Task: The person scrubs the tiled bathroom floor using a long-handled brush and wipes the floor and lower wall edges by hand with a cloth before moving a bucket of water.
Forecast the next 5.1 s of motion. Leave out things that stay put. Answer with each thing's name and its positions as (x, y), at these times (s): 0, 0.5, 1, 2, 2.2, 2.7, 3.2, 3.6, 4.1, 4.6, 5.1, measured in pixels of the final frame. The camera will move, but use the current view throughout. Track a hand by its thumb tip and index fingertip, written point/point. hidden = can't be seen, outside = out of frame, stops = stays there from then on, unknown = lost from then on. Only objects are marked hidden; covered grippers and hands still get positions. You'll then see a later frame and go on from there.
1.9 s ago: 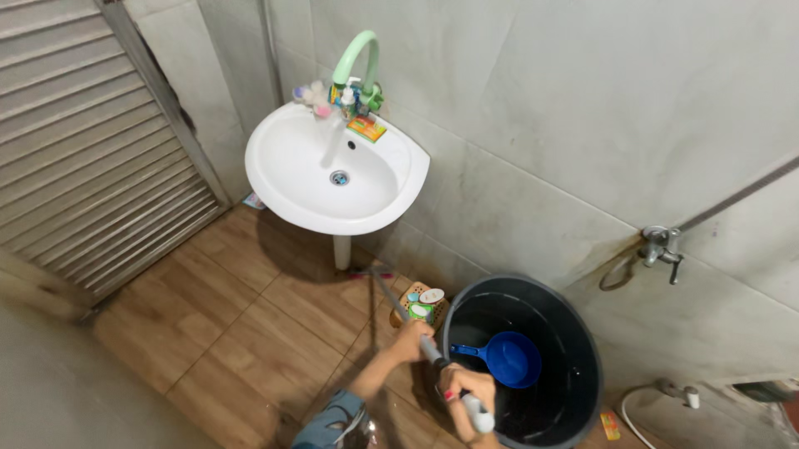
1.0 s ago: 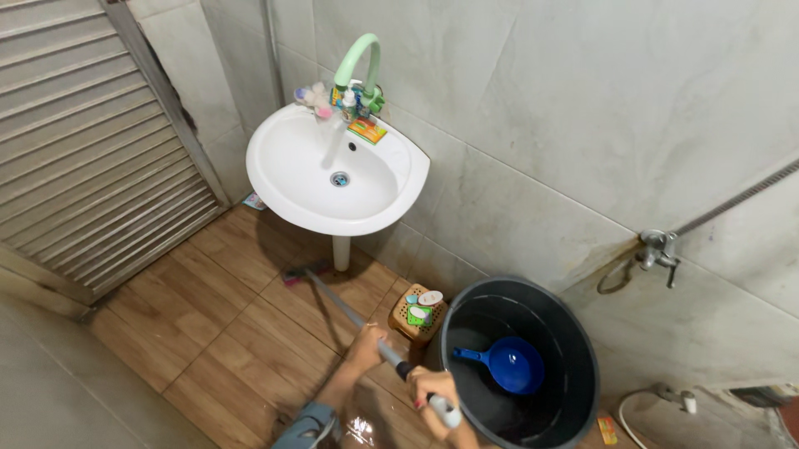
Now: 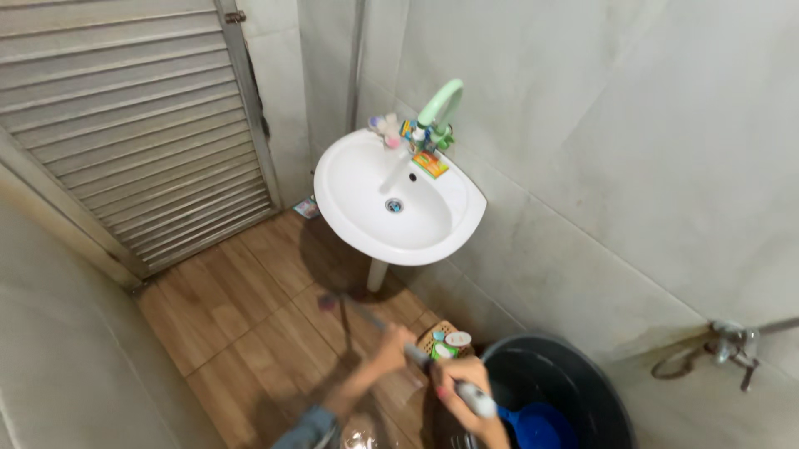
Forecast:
long-handled floor brush: (403, 347) (378, 307) (319, 259) (263, 211) (283, 197) (261, 172) (257, 155) (276, 139) (272, 128) (230, 137) (242, 101)
left hand: (409, 353)/(412, 346) (387, 312)/(388, 310) (338, 265)/(330, 269) (286, 229)/(281, 222) (300, 222)/(292, 217) (287, 207)/(278, 195) (291, 194)/(283, 194) (309, 176)/(303, 178) (303, 156)/(305, 159) (263, 184)/(254, 176) (266, 145)/(264, 150)
right hand: (441, 394)/(458, 398) (404, 332)/(416, 339) (331, 250)/(347, 271) (294, 201)/(290, 216) (322, 148)/(302, 174) (279, 126)/(267, 152) (244, 85)/(245, 119) (256, 67)/(260, 95) (245, 72)/(248, 93) (208, 44)/(237, 66) (232, 3)/(248, 14)

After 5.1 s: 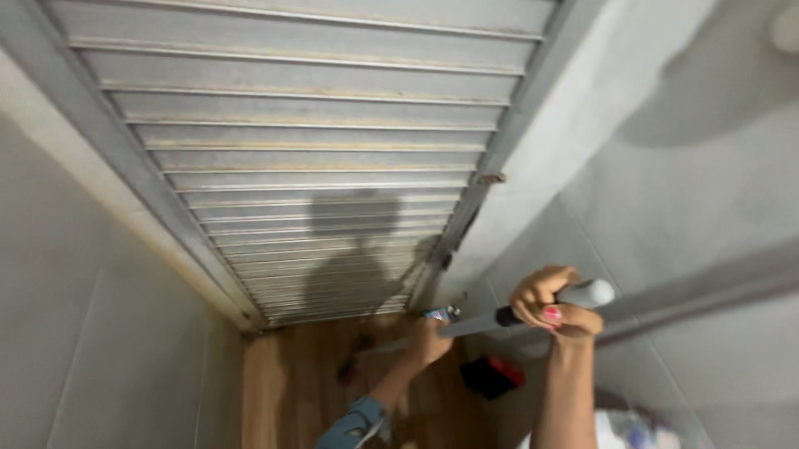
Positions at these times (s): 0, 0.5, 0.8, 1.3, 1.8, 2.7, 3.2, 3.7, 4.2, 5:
long-handled floor brush: (462, 327) (363, 283) (325, 287) (292, 360) outside outside outside outside outside outside
left hand: (451, 329)/(445, 334) (357, 284)/(355, 285) (322, 292)/(320, 290) (294, 368)/(284, 370) (300, 442)/outside outside outside outside outside outside
right hand: (554, 313)/(563, 314) (405, 237)/(416, 238) (355, 239)/(363, 230) (309, 284)/(307, 273) (275, 436)/(277, 407) outside outside outside outside outside

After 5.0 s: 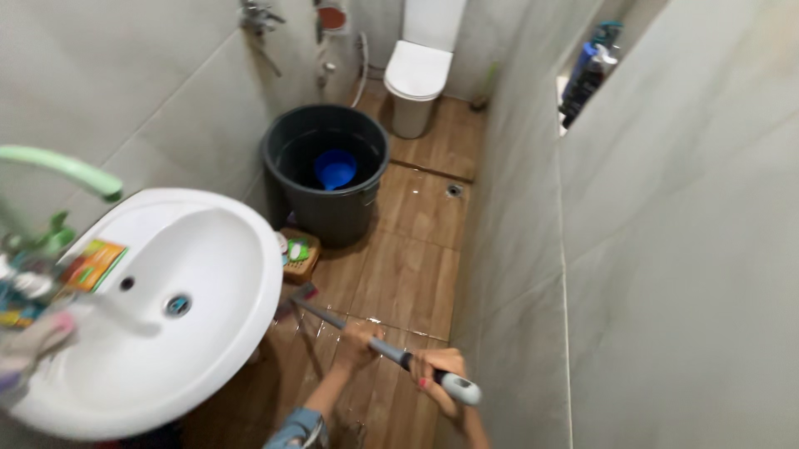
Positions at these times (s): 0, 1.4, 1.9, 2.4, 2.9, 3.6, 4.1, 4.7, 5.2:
long-handled floor brush: (378, 345) (381, 314) (346, 245) (351, 226) (381, 236) (373, 243) (438, 243) (436, 226) (404, 224)
orange perforated plastic stool: (300, 254) (300, 254) (300, 254) (289, 250) (287, 281) (286, 291) stops
left hand: (386, 336)/(378, 342) (382, 300)/(375, 307) (348, 240)/(337, 246) (349, 224)/(337, 230) (367, 242)/(352, 253) (364, 253)/(357, 250) (429, 261)/(426, 264) (430, 248)/(427, 248) (401, 238)/(393, 237)
right hand: (423, 384)/(437, 386) (455, 355)/(462, 344) (381, 269)/(411, 270) (387, 225)/(415, 233) (471, 199)/(480, 212) (434, 226)/(437, 243) (495, 194)/(503, 216) (491, 176)/(497, 201) (460, 193)/(463, 208)

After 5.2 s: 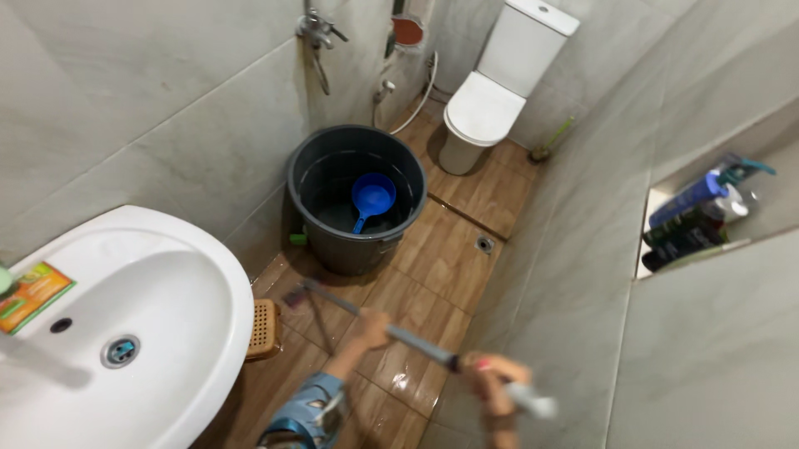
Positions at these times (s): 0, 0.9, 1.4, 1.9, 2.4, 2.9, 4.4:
long-handled floor brush: (406, 338) (563, 284) (443, 331) stops
green soap dish with soap: (298, 238) (298, 238) (298, 238) (298, 238) (304, 253) (308, 264) (305, 275)
white oval container: (246, 285) (246, 285) (246, 285) (246, 285) (246, 285) (246, 285) (247, 317)
left hand: (401, 335)/(392, 331) (440, 324)/(431, 299) (319, 338)/(294, 325) (290, 291)/(272, 274) (295, 289)/(279, 274) (286, 288)/(271, 275) (284, 311)/(279, 316)
right hand: (483, 361)/(481, 380) (631, 259)/(629, 266) (390, 318)/(408, 305) (315, 282)/(322, 268) (296, 262)/(301, 250) (300, 248)/(306, 238) (306, 267)/(310, 263)

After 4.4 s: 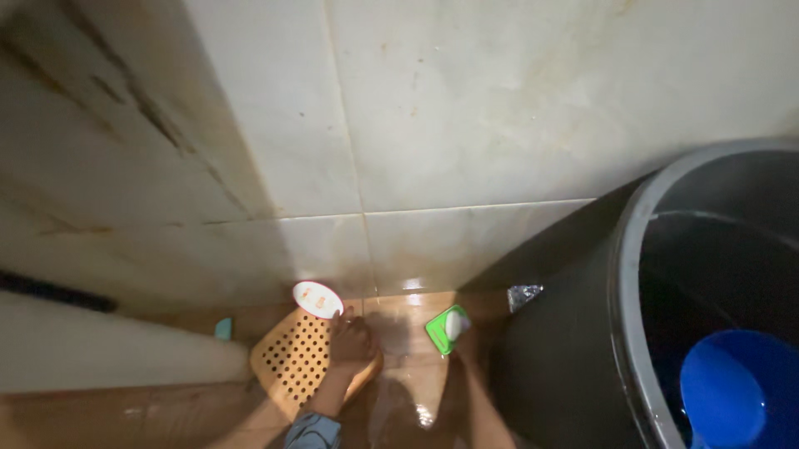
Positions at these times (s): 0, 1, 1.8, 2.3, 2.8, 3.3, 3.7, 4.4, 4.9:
green soap dish with soap: (447, 329) (338, 339) stops
white oval container: (318, 299) (315, 278) (315, 278) (315, 278) (315, 278) (315, 278) (315, 278) (315, 278) hidden
left hand: (374, 336)/(365, 333) (425, 268)/(412, 247) unknown
right hand: (458, 317)/(469, 318) (449, 276)/(459, 282) unknown

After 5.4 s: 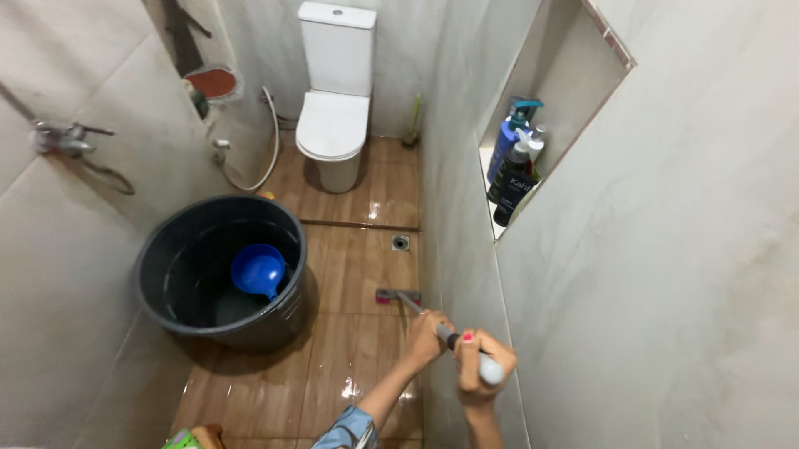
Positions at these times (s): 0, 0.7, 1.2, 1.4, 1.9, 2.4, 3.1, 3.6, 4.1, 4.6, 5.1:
long-handled floor brush: (439, 329) (428, 249) (411, 233) (429, 235) (404, 213) (416, 190) (388, 141) (383, 107) (381, 93) (389, 94) (400, 104)
left hand: (448, 333)/(444, 332) (438, 258)/(435, 256) (417, 249)/(413, 248) (436, 254)/(432, 252) (414, 226)/(407, 226) (416, 200)/(413, 198) (397, 143)/(392, 147) (391, 110)/(387, 111) (393, 111)/(389, 108) (393, 103)/(391, 102) (405, 117)/(404, 108)
right hand: (464, 339)/(458, 355) (439, 246)/(441, 260) (435, 223)/(440, 234) (438, 224)/(445, 233) (398, 202)/(405, 213) (431, 171)/(441, 185) (391, 129)/(396, 137) (384, 80)/(387, 91) (378, 67)/(380, 70) (391, 71)/(393, 76) (410, 72)/(410, 80)

